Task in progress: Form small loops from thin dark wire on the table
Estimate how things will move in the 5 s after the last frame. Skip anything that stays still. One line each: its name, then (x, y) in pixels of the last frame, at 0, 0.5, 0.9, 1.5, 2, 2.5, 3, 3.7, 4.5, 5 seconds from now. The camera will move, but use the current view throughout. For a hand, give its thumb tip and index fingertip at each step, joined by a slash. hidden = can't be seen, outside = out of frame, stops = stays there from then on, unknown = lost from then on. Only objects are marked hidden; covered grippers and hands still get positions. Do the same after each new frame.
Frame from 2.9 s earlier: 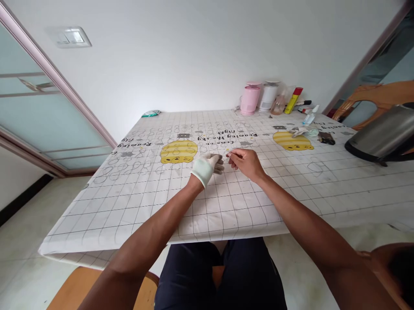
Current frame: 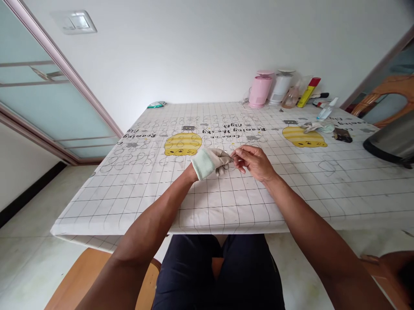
left hand: (230, 159)/(230, 164) (228, 155)/(230, 159) (237, 159)/(231, 156) (233, 162)/(232, 156) (232, 155)/(232, 156) (225, 152)/(228, 157) (224, 156)/(228, 149) (224, 150)/(230, 147) (238, 154)/(231, 155) (229, 151)/(230, 153)
right hand: (237, 150)/(232, 157) (237, 150)/(231, 154) (238, 147)/(232, 152) (241, 146)/(233, 152) (248, 142)/(238, 147) (240, 147)/(234, 149) (233, 148)/(228, 153) (243, 142)/(235, 147) (239, 144)/(233, 151) (238, 145)/(235, 151)

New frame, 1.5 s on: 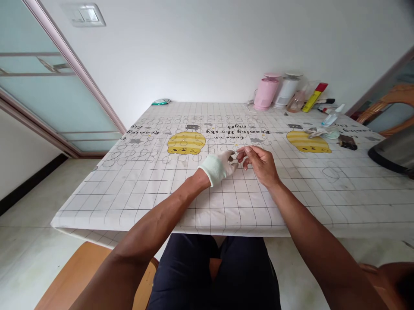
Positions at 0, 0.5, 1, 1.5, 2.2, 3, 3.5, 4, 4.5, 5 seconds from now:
left hand: (236, 164)/(236, 157) (237, 156)/(237, 157) (229, 153)/(233, 158) (228, 157)/(233, 150) (228, 151)/(234, 148) (243, 156)/(235, 156) (233, 152)/(234, 155) (232, 156)/(234, 159) (233, 160)/(234, 162) (232, 163)/(233, 163)
right hand: (247, 147)/(238, 153) (254, 144)/(243, 149) (246, 149)/(239, 150) (239, 149)/(232, 155) (249, 143)/(240, 148) (245, 146)/(238, 152) (244, 147)/(240, 152) (247, 151)/(244, 159) (249, 153)/(247, 163) (251, 148)/(248, 162)

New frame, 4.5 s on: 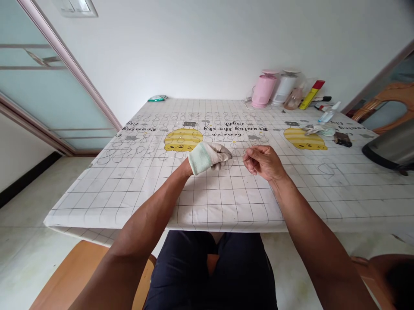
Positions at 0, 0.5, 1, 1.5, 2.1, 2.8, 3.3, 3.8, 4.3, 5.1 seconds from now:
thin dark wire piece: (238, 156) (237, 154) (237, 152) (237, 154) (251, 145) (237, 148) (236, 149) (234, 150) stops
left hand: (230, 157)/(232, 159) (229, 159)/(230, 160) (230, 161)/(229, 162) (230, 165)/(228, 164) (214, 128)/(219, 143) (236, 145)/(235, 146) (234, 149)/(235, 149) (230, 150)/(233, 149) (230, 150)/(233, 149) (230, 154)/(233, 154)
right hand: (246, 149)/(245, 160) (248, 145)/(245, 159) (247, 146)/(247, 161) (247, 146)/(248, 161) (265, 133)/(256, 147) (250, 141)/(240, 152) (234, 148)/(234, 149) (235, 148)/(232, 149) (234, 147)/(233, 146) (235, 149)/(229, 147)

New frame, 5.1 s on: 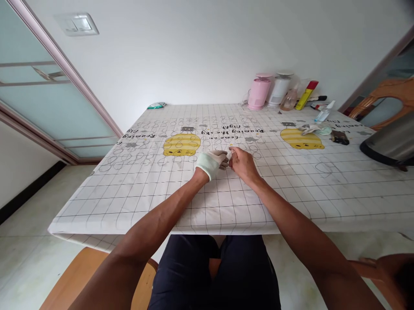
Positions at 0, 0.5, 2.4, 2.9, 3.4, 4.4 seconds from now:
right hand: (232, 152)/(226, 150) (227, 154)/(227, 151) (225, 154)/(224, 160) (225, 156)/(224, 159) (226, 153)/(226, 158) (230, 155)/(227, 158)

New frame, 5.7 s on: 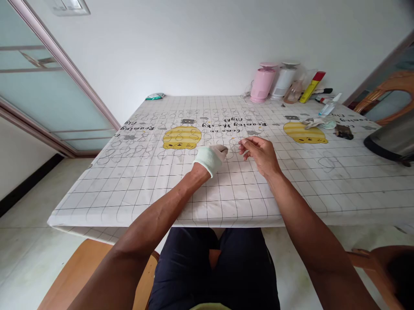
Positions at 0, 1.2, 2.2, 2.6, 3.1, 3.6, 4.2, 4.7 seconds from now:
thin dark wire piece: (235, 145) hidden (276, 147) hidden hidden hidden hidden hidden
loose bunch of thin dark wire: (328, 164) (328, 164) (328, 164) (328, 164) (328, 164) (342, 160) (283, 162) (243, 156)
left hand: (225, 152)/(227, 159) (218, 142)/(219, 151) (221, 147)/(222, 148) (222, 148)/(223, 151) (223, 150)/(222, 155) (226, 152)/(225, 157) (243, 158)/(242, 143) (238, 154)/(244, 153)

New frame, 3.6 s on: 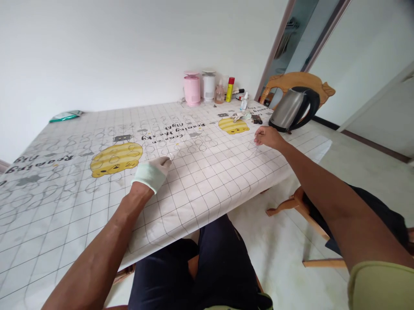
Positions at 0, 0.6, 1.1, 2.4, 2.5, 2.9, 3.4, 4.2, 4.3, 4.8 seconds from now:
loose bunch of thin dark wire: (257, 141) (211, 157) (177, 162) (170, 166) (177, 178) (183, 184) stops
thin dark wire piece: hidden hidden hidden (200, 153) (200, 146) (185, 146) (165, 151) (170, 151) (172, 151) (167, 156)
left hand: (169, 161)/(172, 165) (185, 162)/(182, 149) (177, 160)/(184, 157) (165, 162)/(174, 161) (175, 169)/(180, 169) (178, 163)/(178, 156) (159, 152)/(167, 155) (172, 160)/(175, 167) (171, 159)/(175, 166) (164, 155)/(168, 164)
right hand: (253, 138)/(254, 138) (207, 140)/(214, 142) (176, 148)/(186, 150) (203, 156)/(203, 156) (203, 147)/(205, 146) (186, 140)/(191, 138) (161, 153)/(166, 155) (170, 142)/(170, 144) (173, 138)/(173, 141) (166, 156)/(169, 159)

